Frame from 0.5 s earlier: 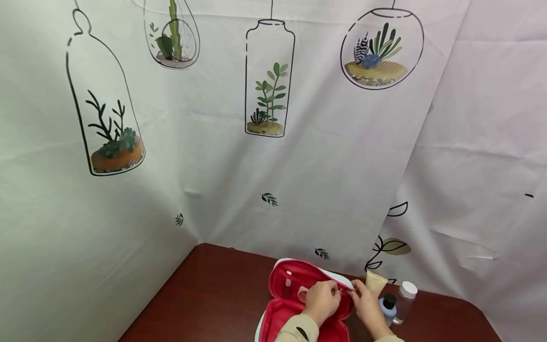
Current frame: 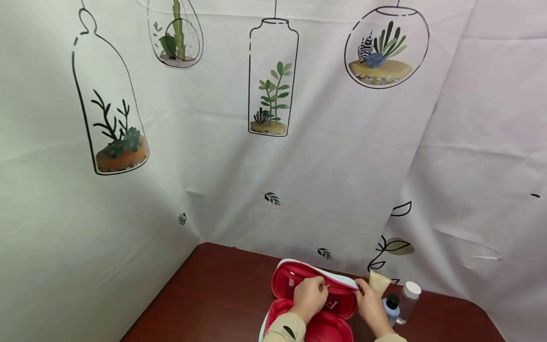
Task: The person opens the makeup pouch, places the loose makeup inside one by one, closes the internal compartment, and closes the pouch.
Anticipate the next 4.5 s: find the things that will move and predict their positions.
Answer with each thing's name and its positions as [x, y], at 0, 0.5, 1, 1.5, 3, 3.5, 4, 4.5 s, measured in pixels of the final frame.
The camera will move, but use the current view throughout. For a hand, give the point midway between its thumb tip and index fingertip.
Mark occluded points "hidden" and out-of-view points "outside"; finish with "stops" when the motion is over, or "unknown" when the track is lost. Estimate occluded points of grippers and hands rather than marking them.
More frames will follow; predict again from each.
light blue makeup pouch with red lining and handle: [309, 307] [323, 309] [321, 310] stops
clear bottle with white cap: [408, 303] [408, 303] [408, 303] [408, 303] [418, 293] [379, 287] [322, 304] [312, 315]
left hand: [322, 294] [295, 287] [279, 282] [282, 279] stops
right hand: [354, 292] [362, 291] [364, 290] [362, 293] [423, 272] [382, 269] [330, 295] [327, 317]

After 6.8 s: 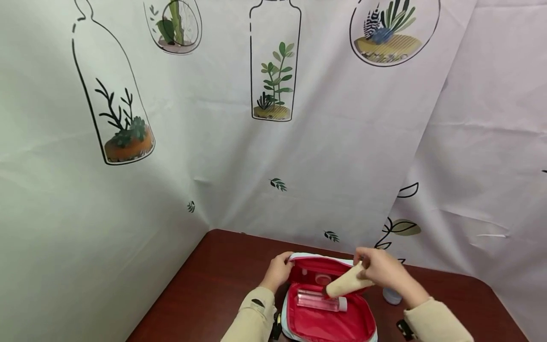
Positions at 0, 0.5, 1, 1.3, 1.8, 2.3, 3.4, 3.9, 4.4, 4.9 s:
cream cosmetic tube: [350, 281] [319, 310] [318, 314] [322, 314] [322, 314] [322, 314] [322, 314] [322, 314] [322, 314] hidden
small blue bottle with black cap: [392, 294] [392, 294] [392, 294] [392, 294] [391, 291] [368, 309] [323, 332] [323, 332] [323, 332] hidden
left hand: [291, 262] [292, 263] [291, 262] [291, 262] [291, 262] [291, 262] [290, 265] [288, 272] [289, 260] [287, 295]
right hand: [356, 275] [339, 310] [342, 317] unknown

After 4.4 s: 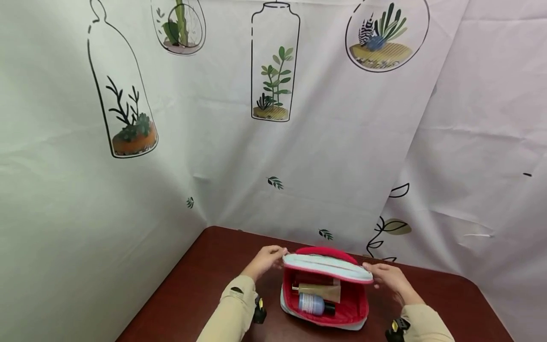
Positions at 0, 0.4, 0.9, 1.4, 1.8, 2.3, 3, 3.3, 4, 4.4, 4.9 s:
light blue makeup pouch with red lining and handle: [326, 288] [324, 300] [330, 300] [328, 296] [328, 298] [328, 299] [323, 295] [322, 296] [320, 300] [318, 299] [314, 296]
left hand: [284, 256] [281, 289] [325, 296] [327, 300] [326, 299] [322, 295] [312, 294] [313, 294] [313, 290] [310, 283] [305, 282]
right hand: [364, 271] [363, 306] [365, 280] unknown

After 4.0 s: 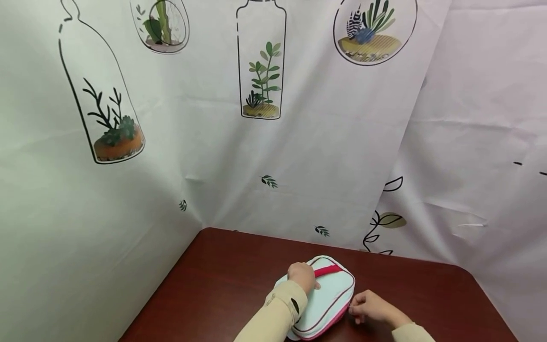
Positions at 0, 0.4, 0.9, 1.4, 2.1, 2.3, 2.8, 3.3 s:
light blue makeup pouch with red lining and handle: [317, 297] [316, 297] [311, 294] [311, 295] [313, 293] [313, 292] [309, 289] [307, 287]
left hand: [310, 288] [307, 281] [302, 280] [308, 308] [311, 305] [311, 304] [312, 300] [315, 297]
right hand: [350, 319] [343, 327] [342, 328] [342, 316] [350, 295] [350, 296] [353, 297] [352, 301]

